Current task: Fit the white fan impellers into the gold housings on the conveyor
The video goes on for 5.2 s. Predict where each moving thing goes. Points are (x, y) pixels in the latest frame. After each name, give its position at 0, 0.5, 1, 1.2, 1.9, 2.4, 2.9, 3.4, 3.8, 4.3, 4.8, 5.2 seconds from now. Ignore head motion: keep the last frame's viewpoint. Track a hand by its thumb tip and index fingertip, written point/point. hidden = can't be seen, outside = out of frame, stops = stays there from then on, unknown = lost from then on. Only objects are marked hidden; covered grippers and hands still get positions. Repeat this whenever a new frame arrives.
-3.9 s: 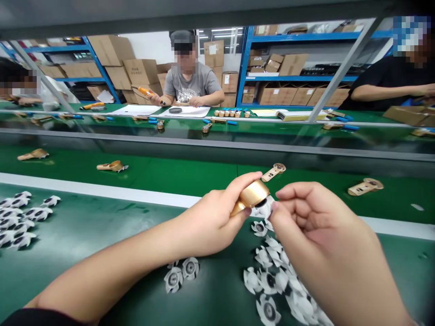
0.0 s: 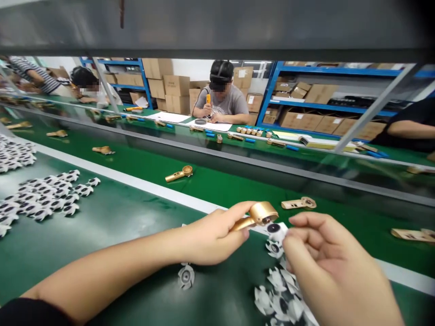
gold fan housing: (258, 216) (266, 218) (270, 223) (263, 220) (146, 177) stops
gold fan housing: (299, 204) (299, 204) (299, 204) (299, 204) (299, 204) (292, 213) (350, 289) (333, 284) (315, 275) (204, 178) (191, 180) (191, 180)
white fan impeller: hidden hidden hidden (188, 278) (194, 275) (320, 269) (328, 288) (327, 292) (313, 283) hidden hidden hidden
left hand: (248, 232)/(265, 214) (250, 235)/(268, 211) (247, 241)/(267, 215) (244, 225)/(260, 204) (242, 196)/(240, 185) (272, 220)/(266, 210) (283, 270)/(291, 239) (278, 272)/(294, 248) (272, 264)/(286, 234) (209, 186)/(205, 175) (225, 293)/(218, 238) (286, 213)/(279, 196)
right hand: (287, 233)/(290, 225) (284, 232)/(290, 225) (283, 229)/(294, 215) (269, 222)/(265, 218) (207, 275)/(203, 284) (309, 267)/(314, 256) (322, 281)/(326, 266) (319, 280)/(330, 262) (307, 264)/(296, 255) (206, 241)/(202, 228) (219, 251)/(214, 258) (229, 266)/(234, 278)

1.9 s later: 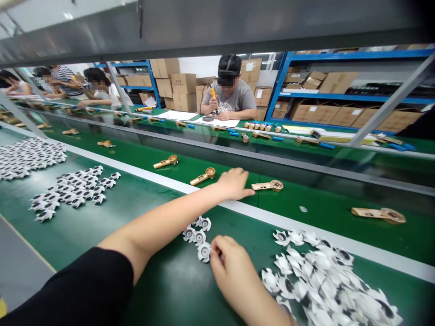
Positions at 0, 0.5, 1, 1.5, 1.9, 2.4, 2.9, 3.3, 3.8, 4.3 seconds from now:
gold fan housing: (268, 186) (275, 193) (297, 234) (301, 243) (298, 242) (212, 171) (200, 172) stops
gold fan housing: (379, 215) (379, 215) (379, 215) (379, 215) (379, 215) (379, 215) (379, 215) (379, 215) (290, 186) (251, 213)
white fan impeller: (205, 252) (315, 245) (320, 258) (319, 262) (308, 257) hidden hidden hidden hidden hidden
left hand: (248, 188)/(246, 178) (276, 209)/(271, 200) (284, 249)/(293, 224) (280, 251)/(295, 232) (274, 246)/(288, 220) (216, 179)/(212, 169) (232, 269)/(225, 225) (290, 203)/(284, 187) (272, 192)/(267, 187) (245, 215)/(238, 207)
right hand: (215, 255)/(212, 261) (308, 248)/(314, 239) (319, 259)/(324, 247) (317, 258)/(328, 244) (306, 244)/(298, 239) (214, 227)/(210, 217) (226, 236)/(222, 242) (235, 249)/(240, 259) (263, 247)/(259, 256) (247, 252)/(240, 257)

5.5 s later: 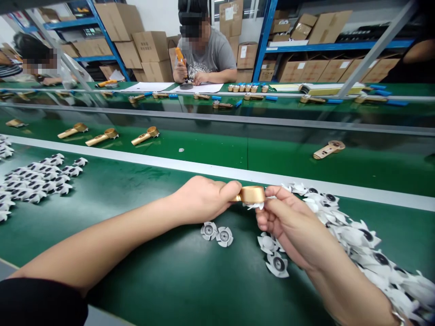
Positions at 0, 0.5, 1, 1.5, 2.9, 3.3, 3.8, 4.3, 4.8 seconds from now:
gold fan housing: (249, 195) (196, 143) (141, 129) stops
gold fan housing: (328, 149) (328, 149) (337, 138) (295, 121) (308, 173) (296, 179) (203, 138) (169, 138) (169, 138)
gold fan housing: hidden outside outside outside outside outside outside (357, 143) (297, 124)
white fan impeller: (224, 236) (225, 236) (228, 224) (316, 175) (285, 192) (284, 193) hidden hidden hidden
white fan impeller: (209, 231) (209, 231) (209, 231) (209, 231) (209, 231) (209, 231) (209, 231) (219, 225) (246, 205)
left hand: (230, 200)/(230, 194) (190, 156)/(186, 147) (314, 150)/(309, 140) (280, 139)/(271, 140) (264, 182)/(279, 160) (264, 185)/(277, 173) (206, 150)/(203, 140) (354, 155)/(350, 145) (302, 141)/(294, 137)
right hand: (262, 198)/(266, 194) (240, 239)/(236, 247) (247, 236)/(237, 226) (327, 182)/(315, 175) (290, 191)/(295, 184) (291, 184)/(290, 182) (226, 232)/(212, 228) (230, 232)/(221, 227) (249, 212)/(249, 209)

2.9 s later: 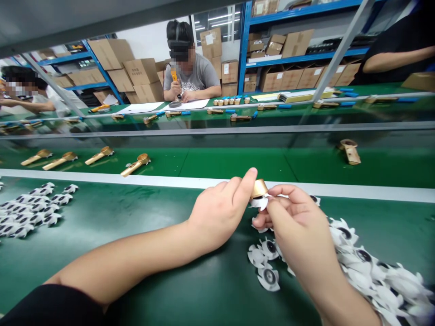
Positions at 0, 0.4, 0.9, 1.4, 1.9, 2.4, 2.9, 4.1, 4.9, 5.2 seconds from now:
gold fan housing: (258, 188) (258, 191) (188, 155) (157, 160) stops
gold fan housing: (350, 151) (350, 151) (350, 151) (349, 141) (290, 130) (279, 167) (272, 180) (295, 147) stops
white fan impeller: (198, 248) (198, 248) (198, 248) (207, 241) (229, 218) (277, 187) (280, 192) hidden hidden hidden
left hand: (241, 194)/(251, 172) (243, 196)/(254, 183) (194, 165)/(190, 156) (326, 157)/(321, 148) (279, 148)/(273, 145) (258, 187)/(262, 175) (250, 193)/(259, 177) unknown
right hand: (263, 200)/(268, 193) (263, 194)/(266, 191) (215, 248)/(201, 245) (219, 247)/(210, 243) (234, 225)/(233, 222) (288, 184)/(287, 187) (283, 187)/(288, 186) outside outside outside

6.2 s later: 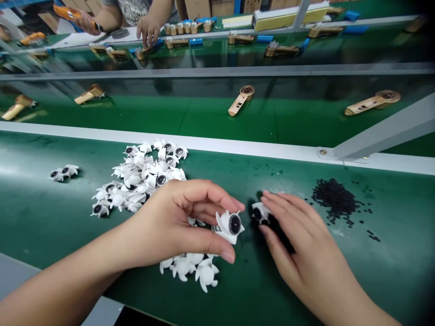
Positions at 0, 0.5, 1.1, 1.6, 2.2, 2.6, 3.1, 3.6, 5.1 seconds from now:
gold fan housing: (241, 101) (241, 101) (241, 101) (241, 101) (181, 99) (198, 111) (170, 168) (190, 173) (153, 104)
white fan impeller: (230, 225) (224, 224) (222, 220) (216, 221) (146, 142) (98, 124) (153, 165) (157, 171) hidden
white fan impeller: (260, 213) (260, 224) (260, 224) hidden hidden hidden hidden hidden (246, 216)
left hand: (237, 261)/(237, 216) (231, 260)/(230, 213) (227, 261)/(228, 209) (221, 260)/(223, 209) (136, 125)/(161, 127) (104, 133)/(111, 106) (168, 196)/(151, 145) (175, 198)/(160, 155) (250, 228)/(247, 217)
right hand: (266, 229)/(260, 206) (267, 286)/(249, 267) (253, 234)/(244, 237) (240, 225)/(230, 224) (177, 93)/(177, 79) (190, 126)/(183, 93) (168, 187)/(161, 155) (194, 189)/(178, 155) (315, 214)/(311, 221)

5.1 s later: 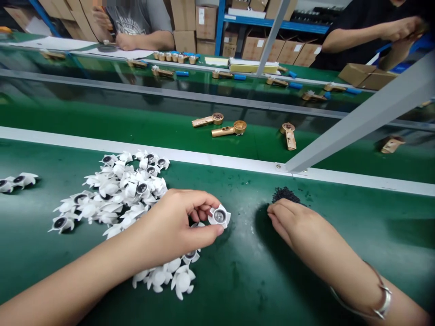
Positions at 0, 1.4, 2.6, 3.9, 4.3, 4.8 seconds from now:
gold fan housing: (208, 120) (208, 120) (196, 177) (246, 149) stops
white fan impeller: (219, 216) (153, 146) (173, 177) hidden hidden hidden
white fan impeller: hidden hidden hidden (201, 214) (203, 213) (203, 206)
left hand: (222, 226)/(220, 219) (147, 139)/(152, 143) (168, 195)/(168, 159) (202, 224)/(203, 206) (203, 218)/(205, 207) (201, 219)/(208, 208)
right hand: (273, 216)/(271, 222) (187, 114)/(187, 106) (201, 190)/(183, 147) (278, 209)/(274, 207) (271, 208)/(269, 212) (218, 208)/(211, 215)

